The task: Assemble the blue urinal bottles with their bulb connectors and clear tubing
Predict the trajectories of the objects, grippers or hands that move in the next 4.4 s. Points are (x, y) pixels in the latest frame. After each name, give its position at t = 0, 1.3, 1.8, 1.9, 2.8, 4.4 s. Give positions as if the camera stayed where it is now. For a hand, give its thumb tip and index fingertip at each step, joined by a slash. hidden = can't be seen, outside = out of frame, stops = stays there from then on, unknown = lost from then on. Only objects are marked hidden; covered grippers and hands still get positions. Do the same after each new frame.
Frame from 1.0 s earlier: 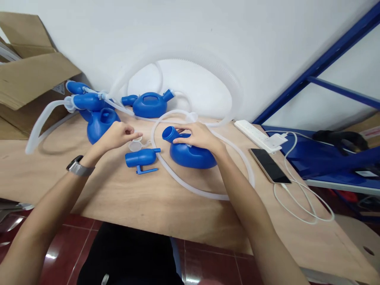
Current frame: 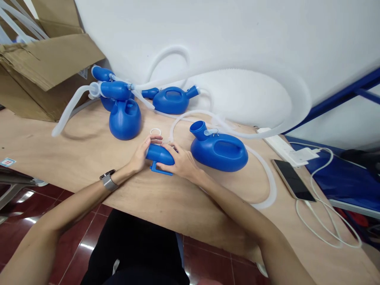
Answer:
blue urinal bottle: (218, 151) (220, 151) (221, 152) (222, 153) (222, 155) (240, 155)
blue bulb connector with hook: (159, 155) (160, 150) (160, 150) (160, 150) (160, 150) (195, 151)
clear cap with tether loop: (156, 136) hidden hidden hidden hidden (177, 144)
white plastic neck ring: hidden hidden (195, 120) (195, 123) (197, 129) (198, 129)
right hand: (156, 165)/(159, 145) (211, 139)/(212, 125) (209, 141)/(212, 124) (208, 143)/(210, 125) (206, 146)/(210, 127) (192, 160)/(188, 139)

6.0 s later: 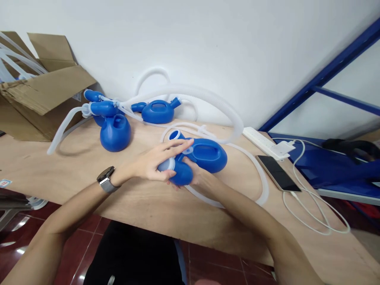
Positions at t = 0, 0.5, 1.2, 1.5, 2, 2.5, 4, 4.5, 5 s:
blue urinal bottle: (205, 154) (205, 154) (205, 154) (205, 154) (205, 154) (205, 154) (215, 148) (208, 151) (204, 151)
blue bulb connector with hook: (179, 171) (157, 164) (163, 166) (165, 165) (167, 165) (144, 152) (127, 163) stops
clear corrugated tubing: (217, 204) (217, 204) (217, 204) (217, 204) (217, 204) (225, 207) (216, 208) (191, 203) (199, 215)
clear cap with tether loop: (166, 165) (152, 155) (154, 157) (157, 160) (142, 153) (130, 147) hidden hidden hidden
left hand: (176, 177)/(194, 144) (159, 154)/(163, 151) (163, 154)/(163, 156) (165, 156)/(165, 158) (167, 161)/(175, 152) (142, 145)/(138, 137) (179, 116)/(179, 114) (134, 116)/(138, 117) (154, 131)/(160, 122)
right hand: (173, 152)/(163, 165) (174, 146)/(165, 148) (165, 156)/(167, 155) (167, 158)/(173, 154) (169, 157)/(175, 155) (203, 130)/(202, 129) (204, 134)/(199, 131) (199, 142)/(195, 133) (198, 143)/(193, 134)

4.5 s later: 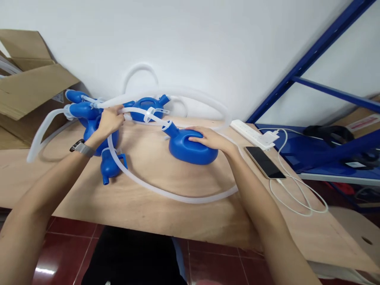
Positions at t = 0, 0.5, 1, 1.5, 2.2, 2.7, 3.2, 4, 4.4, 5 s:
blue urinal bottle: (192, 147) (190, 147) (190, 148) (190, 147) (190, 152) (190, 153) (189, 154) (184, 156) (185, 156) (187, 158)
clear corrugated tubing: (184, 199) (191, 210) (193, 225) (200, 209) (196, 210) (199, 216) (197, 208) (198, 211) stops
left hand: (121, 116)/(124, 117) (142, 130)/(148, 121) (167, 139)/(168, 122) (162, 145)/(174, 127) (167, 141)/(172, 137) (171, 142)/(176, 136) (177, 138)/(175, 143) (172, 144)/(173, 146) (171, 144)/(173, 146) (169, 142)/(173, 133)
right hand: (188, 138)/(184, 130) (187, 139)/(182, 131) (187, 142)/(181, 133) (189, 146)/(181, 135) (189, 152)/(179, 140) (189, 153)/(180, 141) (185, 152)/(176, 133) (185, 152)/(174, 150) (185, 152)/(173, 150) (183, 151)/(170, 148)

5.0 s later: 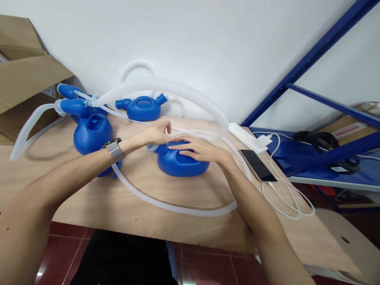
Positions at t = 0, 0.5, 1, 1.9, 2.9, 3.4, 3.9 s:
blue urinal bottle: (182, 160) (186, 162) (183, 157) (176, 148) (172, 153) stops
blue bulb connector with hook: (107, 171) (107, 171) (105, 161) (125, 138) (121, 141) (120, 136) (120, 139)
clear corrugated tubing: (193, 212) (192, 206) (196, 193) (196, 193) (207, 224) (195, 231) (196, 232)
clear cap with tether loop: hidden hidden (108, 148) (130, 123) (105, 138) (99, 138) (98, 142)
left hand: (165, 143)/(170, 134) (164, 141)/(167, 134) (113, 162)/(104, 148) (124, 135)/(121, 122) (118, 133)/(115, 133) (113, 138)/(107, 132) (114, 143)/(104, 132)
right hand: (179, 152)/(166, 149) (177, 151)/(164, 147) (180, 144)/(172, 138) (176, 134)/(175, 130) (181, 128)/(179, 126) (168, 136)/(161, 134) (164, 139)/(158, 133)

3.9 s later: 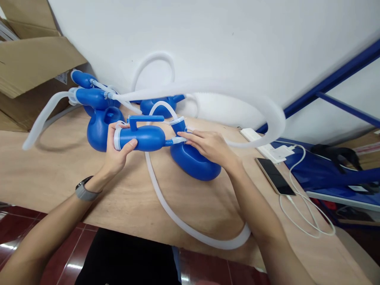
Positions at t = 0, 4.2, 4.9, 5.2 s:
blue bulb connector with hook: (143, 139) (150, 146) (152, 149) (151, 149)
clear corrugated tubing: (214, 243) (223, 247) stops
clear cap with tether loop: (118, 139) (128, 150) (130, 156) (129, 156)
left hand: (135, 142)/(123, 127) (151, 156)/(131, 141) (153, 161)/(133, 147) (152, 161)/(131, 147)
right hand: (186, 141)/(178, 133) (179, 148)/(176, 144) (178, 146)/(176, 146) (181, 146)/(174, 138)

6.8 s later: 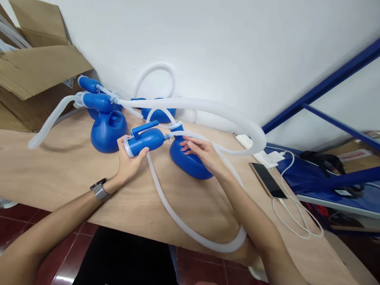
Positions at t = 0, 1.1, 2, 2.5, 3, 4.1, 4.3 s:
blue urinal bottle: (191, 158) (190, 161) (183, 146) (179, 151) (172, 190) (215, 145) (224, 143)
blue bulb connector with hook: (147, 141) (180, 134) (171, 115) (172, 115) (174, 147) (225, 118) (232, 118)
clear corrugated tubing: (220, 247) (182, 189) (198, 162) (198, 162) (236, 237) (274, 181) (249, 171)
left hand: (148, 150)/(130, 139) (176, 150)/(190, 154) (185, 143)/(180, 141) (180, 141)/(171, 144) (163, 179)/(159, 175) (227, 138)/(218, 133) (215, 145)/(214, 143)
right hand: (186, 143)/(182, 142) (192, 154)/(191, 144) (234, 142)/(245, 120) (227, 143)/(234, 123) (293, 166)/(246, 120) (361, 152)/(345, 130) (253, 161)/(241, 145)

